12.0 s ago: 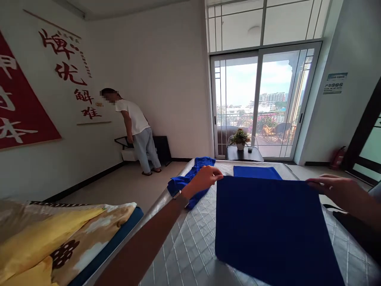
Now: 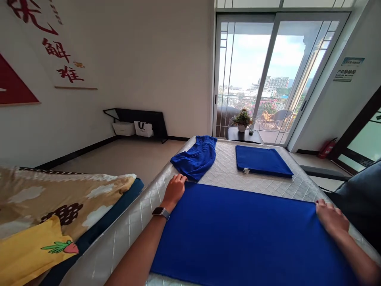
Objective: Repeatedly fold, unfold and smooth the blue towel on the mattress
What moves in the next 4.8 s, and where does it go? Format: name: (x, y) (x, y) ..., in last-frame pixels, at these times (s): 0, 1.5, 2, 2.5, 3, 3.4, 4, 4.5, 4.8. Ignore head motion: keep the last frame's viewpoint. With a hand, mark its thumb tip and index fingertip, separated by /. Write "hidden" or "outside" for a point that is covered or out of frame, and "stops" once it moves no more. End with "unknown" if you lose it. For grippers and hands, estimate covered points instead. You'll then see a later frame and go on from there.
blue towel: (250, 230) (242, 233) (248, 230) (245, 227) (251, 229) stops
left hand: (183, 182)/(189, 182) (191, 188)/(190, 180) (186, 182)/(187, 182) (184, 181)/(188, 180) (196, 192)/(194, 183) (195, 192)/(193, 181) (194, 190)/(189, 180) (192, 206)/(192, 194) (182, 242)/(184, 218)
right hand: (318, 202)/(315, 204) (304, 207)/(307, 199) (310, 203)/(308, 204) (305, 199)/(300, 196) (217, 203)/(219, 191) (296, 206)/(297, 197) (306, 207)/(309, 199) stops

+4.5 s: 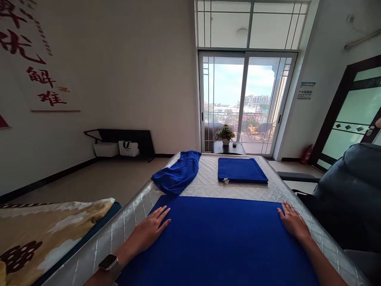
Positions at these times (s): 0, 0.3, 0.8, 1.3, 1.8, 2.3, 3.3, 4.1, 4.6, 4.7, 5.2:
left hand: (170, 221)/(171, 209) (155, 260)/(159, 235) (156, 261)/(158, 234) (157, 260)/(156, 233) (156, 258)/(154, 231) (151, 255)/(152, 233) (170, 204)/(171, 197) stops
right hand: (280, 210)/(283, 202) (281, 211)/(284, 203) (247, 216)/(251, 203) (177, 262)/(191, 235) (303, 260)/(304, 241) (310, 268)/(303, 250) (274, 234)/(277, 218) (237, 210)/(238, 200) (280, 208)/(282, 201) (280, 208)/(282, 201) (282, 211)/(283, 202)

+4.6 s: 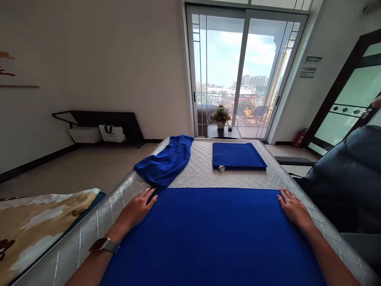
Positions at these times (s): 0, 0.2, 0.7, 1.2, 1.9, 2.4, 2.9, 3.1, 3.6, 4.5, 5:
right hand: (280, 198)/(281, 189) (280, 197)/(281, 189) (282, 200)/(283, 191) (180, 204)/(185, 191) (254, 196)/(256, 187) (277, 198)/(279, 189) (271, 197)/(272, 190) (214, 197)/(216, 188) (180, 206)/(186, 192) (273, 198)/(274, 189) (277, 197)/(279, 189)

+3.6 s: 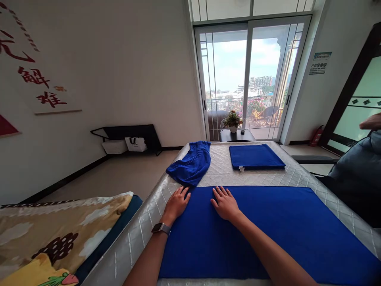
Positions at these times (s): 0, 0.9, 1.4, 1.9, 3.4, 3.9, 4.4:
left hand: (189, 193)/(189, 187) (190, 192)/(190, 187) (191, 192)/(190, 186) (191, 192)/(190, 186) (193, 187)/(193, 175) unknown
right hand: (212, 199)/(214, 189) (295, 193)/(295, 184) (298, 191)/(299, 184) (275, 193)/(275, 184) (317, 181)/(311, 173) unknown

